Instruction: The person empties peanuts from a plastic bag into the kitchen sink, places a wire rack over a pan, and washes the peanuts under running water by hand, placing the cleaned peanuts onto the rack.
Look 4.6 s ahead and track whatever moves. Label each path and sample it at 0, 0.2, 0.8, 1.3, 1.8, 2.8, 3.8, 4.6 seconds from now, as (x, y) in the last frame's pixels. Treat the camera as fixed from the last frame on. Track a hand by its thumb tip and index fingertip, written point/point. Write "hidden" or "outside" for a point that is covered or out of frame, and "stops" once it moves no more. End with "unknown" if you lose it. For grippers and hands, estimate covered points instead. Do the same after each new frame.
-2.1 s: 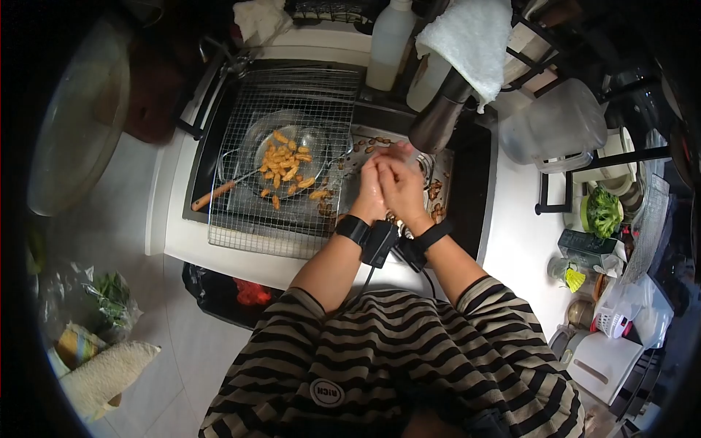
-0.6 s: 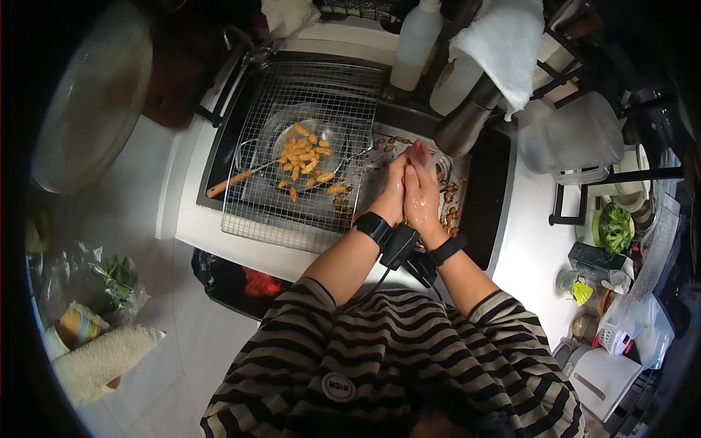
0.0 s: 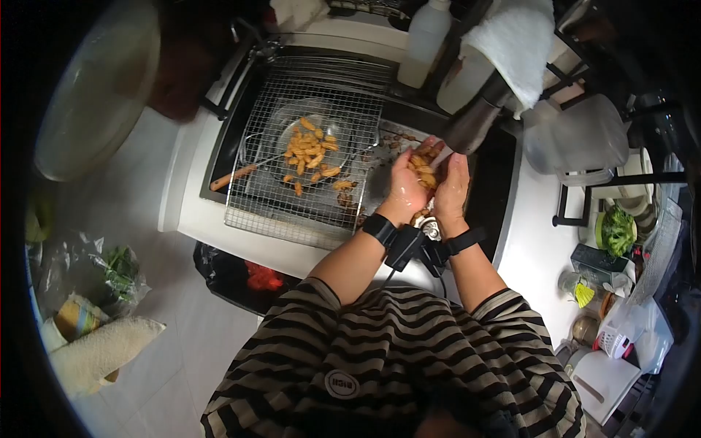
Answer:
handful of peanuts: (424, 171) (422, 172) (391, 163) (321, 141) (313, 125) hidden hidden hidden
round metal sink drain stopper: (429, 228) (429, 228) (429, 228) (429, 228) (429, 228) (429, 228) hidden (446, 168)
left hand: (413, 147)/(433, 140) (402, 152)/(427, 143) (369, 147)/(393, 137) (329, 110)/(322, 97) (312, 138)/(303, 114) (368, 180)/(368, 160) (392, 220)/(395, 208) (385, 221)/(388, 210)
right hand: (457, 154)/(444, 142) (469, 161)/(454, 143) (471, 162)/(474, 146) (470, 178)/(466, 168) (460, 175)/(457, 170) (440, 190)/(446, 179) (463, 176)/(467, 177) (428, 196)/(429, 190)

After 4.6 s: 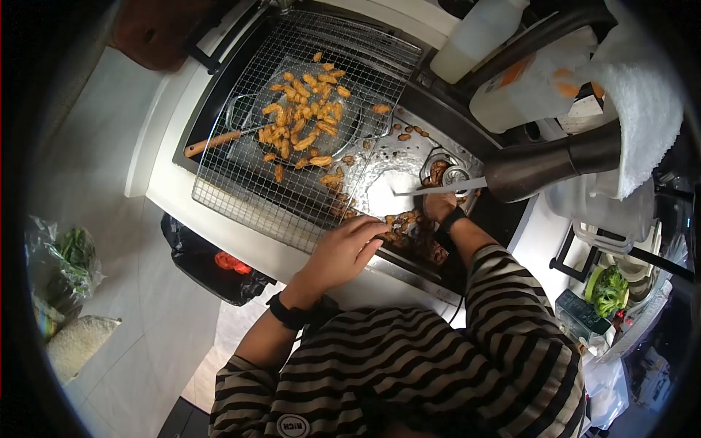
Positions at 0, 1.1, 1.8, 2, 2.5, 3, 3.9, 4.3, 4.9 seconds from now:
handful of peanuts: hidden hidden (438, 177) (427, 173) (437, 194) (433, 178) (442, 194) (442, 186) (431, 191)
round metal sink drain stopper: (456, 180) (479, 173) stops
left hand: (378, 242)/(385, 228) (385, 242)/(390, 227) (405, 194)/(408, 194) (401, 168)/(403, 178) (425, 164)/(444, 176) (433, 142)/(450, 145) (440, 170)/(457, 175) (438, 161)/(457, 158) (434, 164)/(455, 167)
right hand: (427, 202)/(430, 195) (416, 179)/(443, 163) (431, 168)/(429, 169) (419, 177)/(416, 170) (435, 199)/(433, 182) (431, 169)/(438, 155) (443, 175)/(445, 164) (451, 167)/(446, 162) (429, 185)/(438, 169)

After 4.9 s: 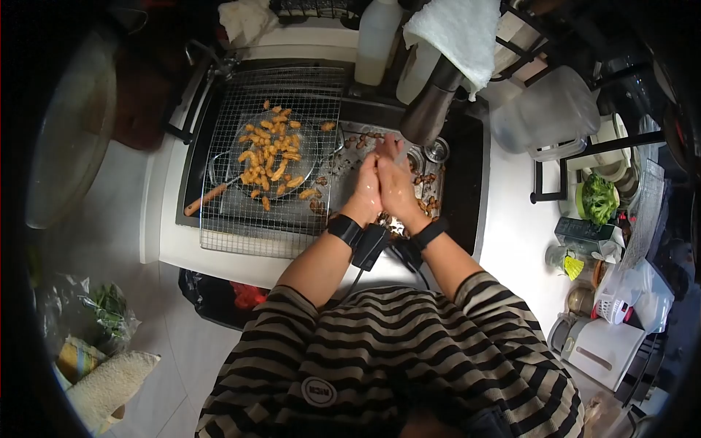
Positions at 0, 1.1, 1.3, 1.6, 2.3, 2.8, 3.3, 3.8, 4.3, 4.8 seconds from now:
left hand: (379, 150)/(396, 145) (377, 151)/(398, 152) (374, 153)/(392, 147) (381, 159)/(392, 157) (371, 153)/(392, 159) (368, 153)/(392, 152) (382, 145)/(400, 144) (375, 149)/(395, 143) (391, 152)/(398, 163) (369, 152)/(378, 166)
right hand: (378, 165)/(381, 151) (393, 169)/(392, 169) (389, 166)/(391, 164) (388, 168)/(388, 164) (412, 160)/(426, 151) (415, 160)/(420, 151) (401, 156)/(395, 146) (409, 159)/(400, 145) (435, 180)/(433, 178) (394, 217)/(396, 196)

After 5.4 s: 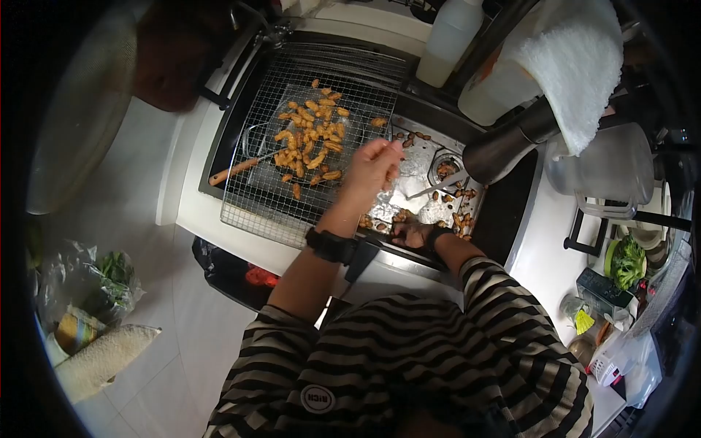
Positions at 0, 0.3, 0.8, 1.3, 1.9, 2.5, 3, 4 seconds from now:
handful of peanuts: (389, 174) (329, 143) (320, 140) hidden hidden hidden hidden hidden
handful of peanuts: (400, 229) (398, 229) (423, 199) (429, 190) (416, 210) (398, 231) (401, 217) (405, 212)
left hand: (398, 147)/(398, 156) (350, 145)/(344, 141) (366, 165)/(354, 131) (422, 180)/(431, 184) (414, 189)/(423, 201) (399, 216)/(403, 218) (395, 198)/(401, 202) (397, 185)/(407, 205)
right hand: (392, 242)/(396, 234) (403, 243)/(398, 237) (426, 185)/(414, 191) (431, 183)/(424, 179) (420, 148)/(425, 139) (385, 158)/(380, 135) (410, 186)/(412, 183) (391, 139)/(391, 135)

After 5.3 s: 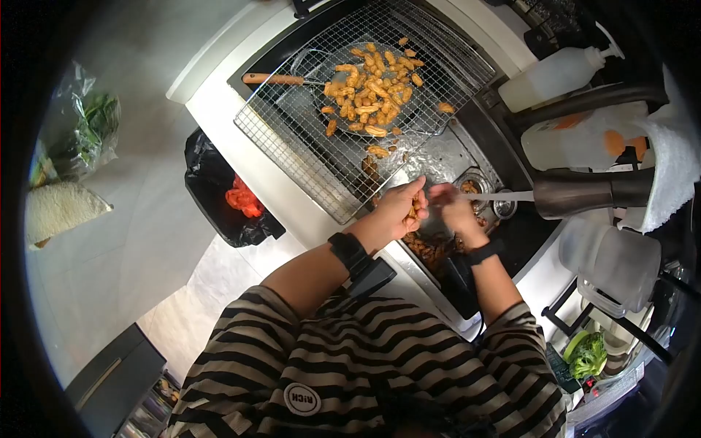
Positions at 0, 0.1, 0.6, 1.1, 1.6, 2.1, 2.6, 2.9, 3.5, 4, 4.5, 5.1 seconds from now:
handful of peanuts: (414, 208) (407, 215) (369, 228) (369, 232) (383, 238) (410, 214) (463, 198) (462, 187) (465, 194) (470, 201) (466, 195) (470, 194)
left hand: (421, 176)/(418, 198) (418, 181)/(412, 205) (390, 197)/(378, 222) (394, 200)/(380, 226) (408, 209)/(394, 232) (421, 181)/(421, 205) (466, 173)/(483, 182) (468, 166)/(483, 174) (476, 171)/(488, 184) (484, 174)/(497, 189) stops
right hand: (436, 204)/(433, 192) (403, 210)/(402, 191) (367, 173)/(369, 158) (365, 181)/(364, 165) (367, 182)/(374, 162) (392, 240)/(382, 220) (468, 191)/(476, 181) (468, 177)/(473, 168) (475, 181)/(480, 172) (484, 183)/(487, 183) (476, 187)/(473, 183) (486, 184)/(493, 176)

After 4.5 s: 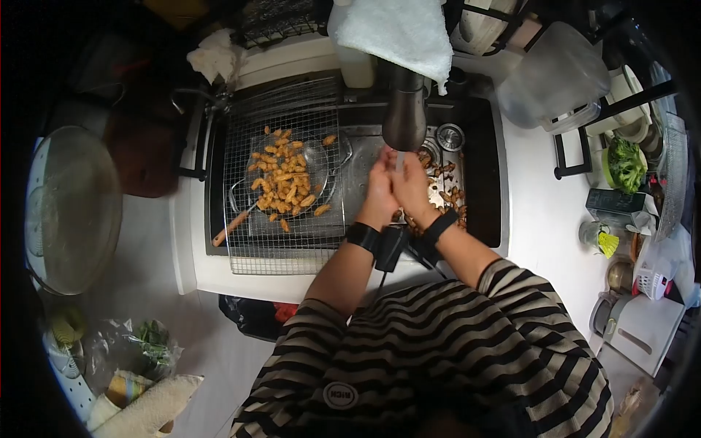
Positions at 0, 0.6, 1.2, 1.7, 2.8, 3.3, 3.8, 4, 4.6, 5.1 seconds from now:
left hand: (385, 151)/(402, 145) (384, 152)/(406, 147) (381, 150)/(402, 143) (382, 157)/(397, 153) (364, 161)/(383, 144) (358, 162)/(379, 143) (365, 157)/(387, 144) (371, 157)/(391, 144) (370, 157)/(392, 150) (366, 158)/(383, 151)
right hand: (394, 163)/(392, 162) (389, 159)/(389, 149) (388, 161)/(386, 155) (382, 169)/(384, 162) (426, 148)/(408, 143) (394, 163)/(394, 150) (387, 177)/(391, 160) (389, 177)/(395, 165) (393, 180)/(394, 167) (415, 160)/(411, 150)

